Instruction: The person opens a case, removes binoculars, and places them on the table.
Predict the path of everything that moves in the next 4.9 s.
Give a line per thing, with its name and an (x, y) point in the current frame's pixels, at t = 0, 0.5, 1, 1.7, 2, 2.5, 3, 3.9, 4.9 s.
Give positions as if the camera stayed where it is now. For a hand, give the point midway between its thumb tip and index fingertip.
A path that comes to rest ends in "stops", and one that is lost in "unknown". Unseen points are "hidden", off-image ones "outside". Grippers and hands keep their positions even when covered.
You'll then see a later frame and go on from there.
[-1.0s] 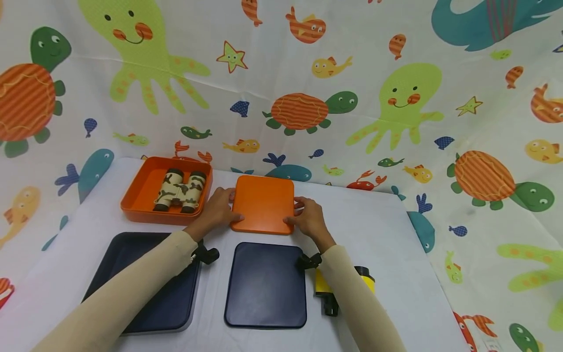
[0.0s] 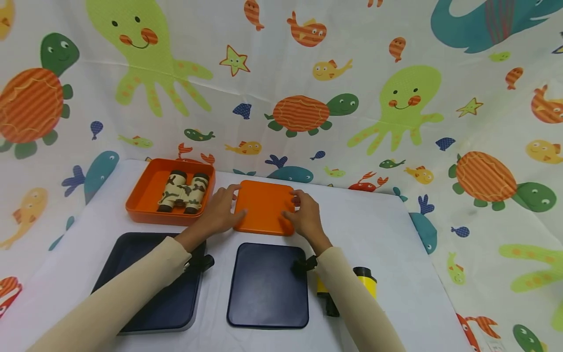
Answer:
camouflage binoculars: (184, 193) (184, 193) (184, 193) (183, 191) (180, 192) (177, 191) (176, 191) (175, 190) (181, 178)
left hand: (238, 199) (218, 190) (176, 179) (172, 188) (169, 191) (164, 191) (163, 192) (163, 189) (167, 178)
right hand: (280, 202) (257, 194) (225, 189) (181, 189) (177, 191) (176, 189) (174, 191) (173, 189) (181, 177)

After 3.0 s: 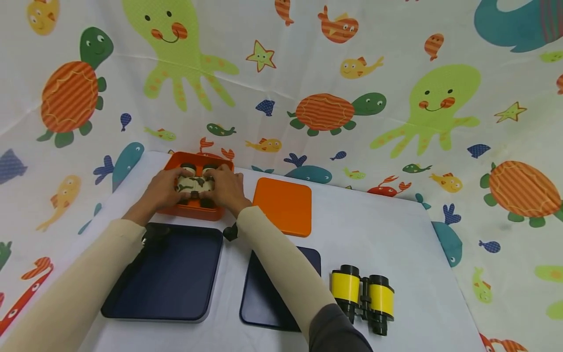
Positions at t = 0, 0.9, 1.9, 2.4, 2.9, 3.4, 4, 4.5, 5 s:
camouflage binoculars: (196, 185) (196, 183) (202, 172) (225, 174) (251, 183) (277, 193) (306, 205) (323, 209) (339, 211)
left hand: (184, 185) (184, 182) (189, 171) (211, 174) (238, 182) (266, 193) (298, 204) (315, 206) (330, 209)
right hand: (194, 184) (194, 183) (203, 171) (226, 175) (252, 184) (278, 195) (309, 207) (326, 210) (341, 213)

